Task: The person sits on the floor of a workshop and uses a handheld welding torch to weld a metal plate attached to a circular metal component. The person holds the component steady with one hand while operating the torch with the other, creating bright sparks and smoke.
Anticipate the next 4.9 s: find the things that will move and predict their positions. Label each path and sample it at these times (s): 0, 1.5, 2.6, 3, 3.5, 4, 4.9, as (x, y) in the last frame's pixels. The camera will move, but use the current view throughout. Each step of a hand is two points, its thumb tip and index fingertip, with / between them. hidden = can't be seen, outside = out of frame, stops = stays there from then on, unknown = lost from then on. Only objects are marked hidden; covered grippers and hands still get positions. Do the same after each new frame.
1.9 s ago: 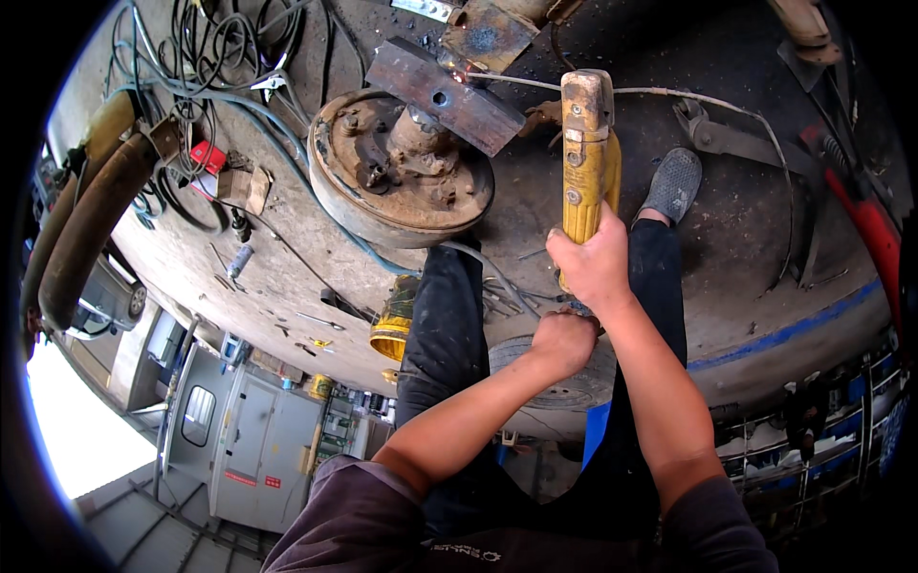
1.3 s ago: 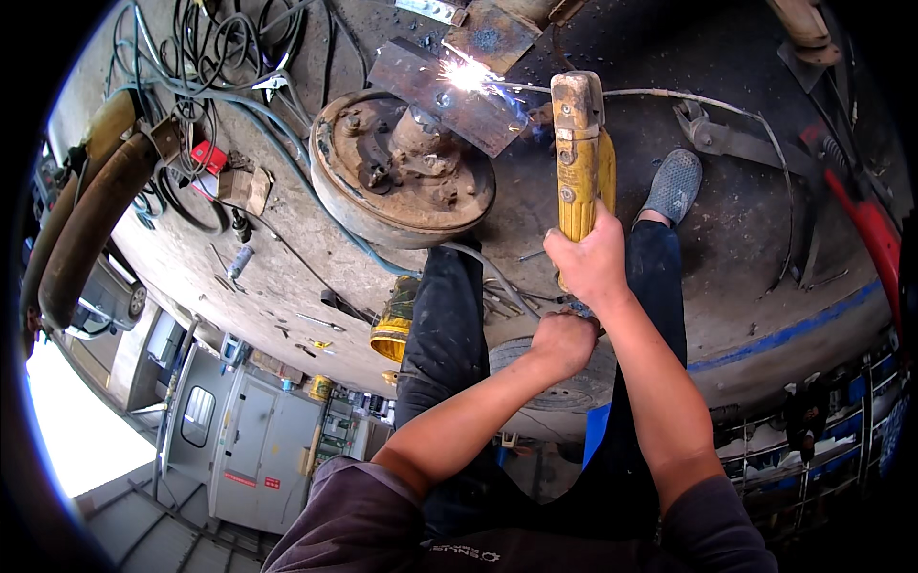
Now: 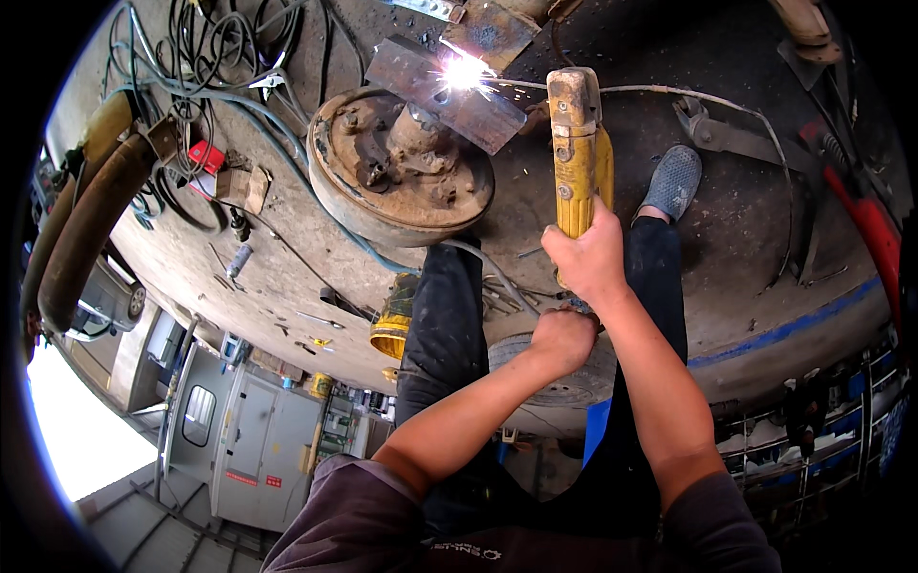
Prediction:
yellow welding electrode holder: (575, 159) (591, 159) (591, 161) (581, 163) (576, 159) (584, 159) (598, 159)

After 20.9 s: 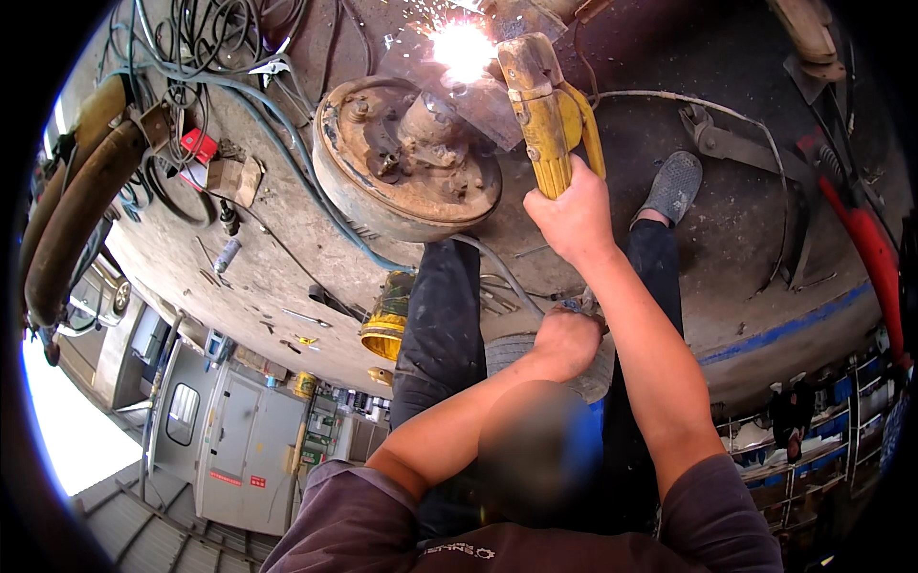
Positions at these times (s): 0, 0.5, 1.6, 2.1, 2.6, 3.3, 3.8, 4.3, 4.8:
yellow welding electrode holder: (542, 122) (561, 122) (533, 107) (532, 108) (647, 190) (695, 218) (679, 249) (646, 262) (668, 213)
gray welding cable: (518, 286) (517, 286) (516, 285) (517, 286) (517, 286) (530, 277) (546, 298) (542, 296) (505, 308)
left hand: (583, 341)/(583, 339) (583, 341)/(584, 339) (590, 337)/(586, 339) (588, 338)/(585, 339) (588, 334)/(593, 330) (621, 315)/(618, 285) (620, 319)/(624, 305) (599, 359)/(597, 357) (551, 375)/(549, 374)
right hand: (535, 189)/(550, 176) (539, 191)/(551, 176) (532, 177)/(545, 161) (530, 177)/(544, 161) (577, 250)/(596, 232) (632, 250)/(646, 245) (624, 281)/(637, 260) (609, 281)/(625, 261) (632, 261)/(652, 219)

